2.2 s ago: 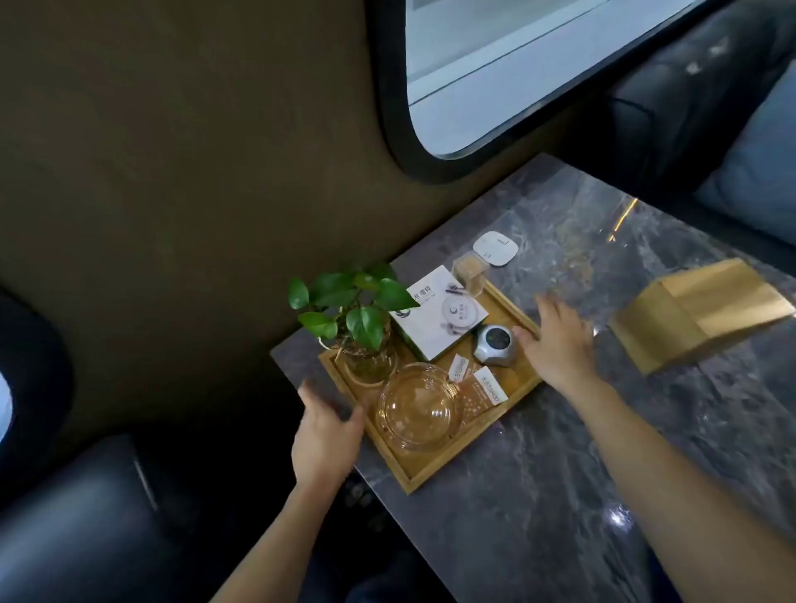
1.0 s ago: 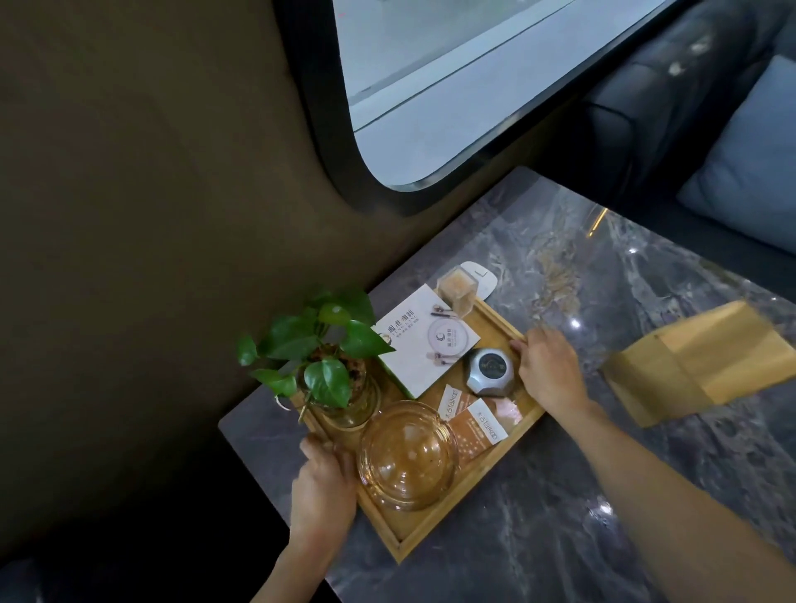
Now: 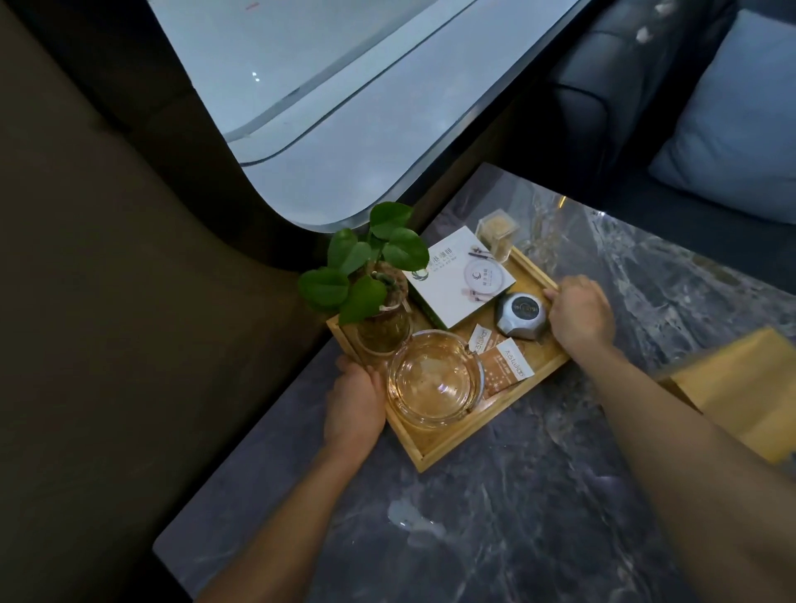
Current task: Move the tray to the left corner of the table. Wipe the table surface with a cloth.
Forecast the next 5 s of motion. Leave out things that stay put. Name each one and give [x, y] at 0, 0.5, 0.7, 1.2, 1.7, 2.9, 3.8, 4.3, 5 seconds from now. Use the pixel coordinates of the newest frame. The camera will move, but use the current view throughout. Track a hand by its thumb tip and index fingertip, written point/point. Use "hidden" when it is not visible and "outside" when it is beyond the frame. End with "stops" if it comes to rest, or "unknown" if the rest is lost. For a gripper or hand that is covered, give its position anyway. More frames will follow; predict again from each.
purple cloth: hidden hidden hidden outside outside outside [448, 570] [390, 536] outside
left hand: [369, 364]/[360, 368] [375, 370]/[359, 376] [375, 372]/[364, 376] [536, 486]/[509, 433] outside [517, 578]/[494, 524] [294, 527]/[256, 479] [276, 524]/[261, 475] [248, 521]/[258, 475]
right hand: [552, 287]/[562, 294] [554, 301]/[572, 289] [547, 314]/[568, 295] [595, 521]/[643, 469] outside outside/[662, 580] [439, 543]/[465, 513] [365, 523]/[388, 487] outside

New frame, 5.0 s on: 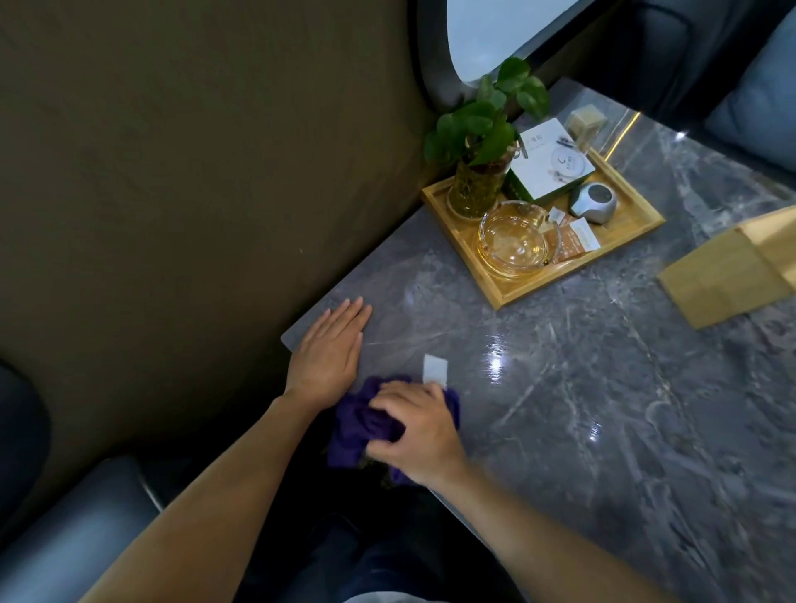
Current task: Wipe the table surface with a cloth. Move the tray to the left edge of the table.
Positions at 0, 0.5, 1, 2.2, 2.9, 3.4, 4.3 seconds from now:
purple cloth: [379, 429] [471, 338] [452, 361] [547, 430] [659, 454] [660, 490] [660, 490]
left hand: [356, 331]/[362, 301] [358, 330]/[362, 301] [359, 332]/[363, 303] [511, 408]/[495, 355] [579, 437]/[555, 379] [574, 351]/[549, 327] [465, 231]/[449, 242]
right hand: [366, 443]/[370, 411] [457, 329]/[474, 304] [450, 384]/[455, 361] [600, 466]/[607, 438] [730, 503]/[749, 487] [738, 391]/[766, 373] [622, 194]/[634, 189]

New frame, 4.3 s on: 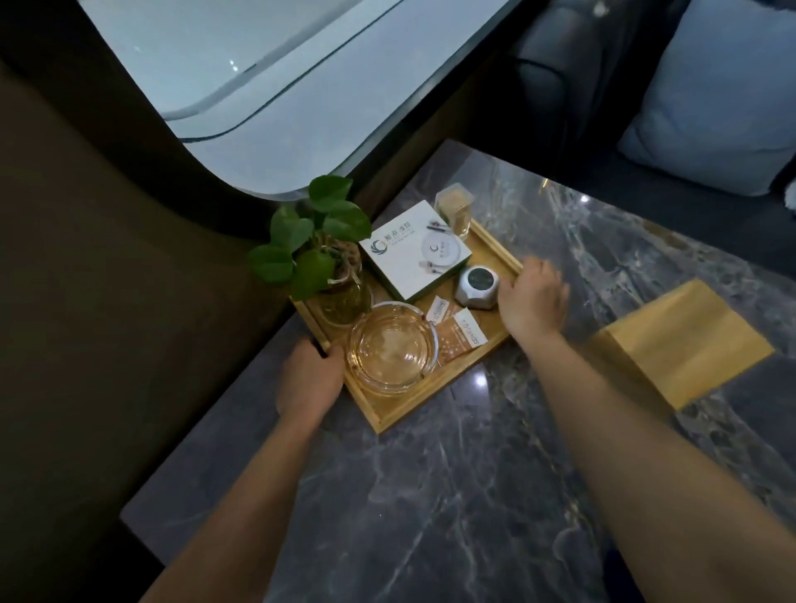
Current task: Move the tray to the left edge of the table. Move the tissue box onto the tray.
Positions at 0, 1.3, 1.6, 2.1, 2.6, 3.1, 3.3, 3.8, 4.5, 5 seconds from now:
wooden tray with plant and small items: [410, 317] [318, 462] [300, 483] [302, 479] [301, 469] [281, 455] [278, 454] [278, 451] [276, 441] [276, 441]
wooden tissue box: [678, 348] [678, 348] [678, 348] [678, 348] [678, 348] [678, 348] [678, 348] [678, 348] [678, 348] [651, 355]
left hand: [338, 341]/[328, 349] [202, 533]/[185, 554] [186, 563]/[171, 582] [186, 570]/[176, 581] outside/[164, 597] [304, 602]/[155, 575] [296, 602]/[151, 567] [295, 601]/[153, 563] [281, 566]/[202, 513] [574, 418]/[514, 345]
right hand: [508, 273]/[522, 264] [420, 361]/[429, 361] [398, 375]/[410, 379] [406, 374]/[424, 356] [424, 402]/[434, 395] [406, 389]/[400, 392] [404, 387]/[399, 394] [397, 395]/[396, 399] [396, 405]/[420, 360] [633, 350]/[661, 306]

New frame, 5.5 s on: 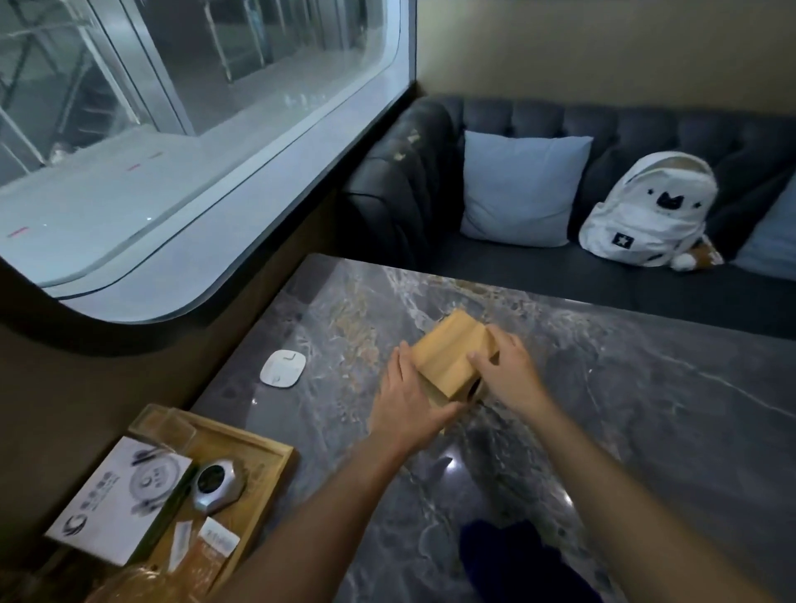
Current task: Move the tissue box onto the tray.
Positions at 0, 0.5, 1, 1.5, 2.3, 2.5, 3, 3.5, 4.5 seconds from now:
wooden tissue box: [450, 361] [435, 382] [419, 427] [418, 426] [368, 404] [315, 382] [272, 386] [260, 383] [216, 369]
left hand: [466, 400]/[405, 339] [434, 394]/[389, 351] [394, 421]/[386, 429] [379, 415]/[348, 397] [336, 392]/[331, 395] [279, 375]/[284, 383] [236, 385]/[229, 392] [292, 416]/[239, 381] [246, 393]/[202, 364]
right hand: [468, 351]/[485, 325] [453, 340]/[459, 320] [416, 379]/[422, 356] [455, 369]/[473, 353] [386, 382]/[420, 376] [332, 362]/[364, 350] [290, 371]/[311, 358] [285, 382]/[326, 349] [238, 370]/[280, 337]

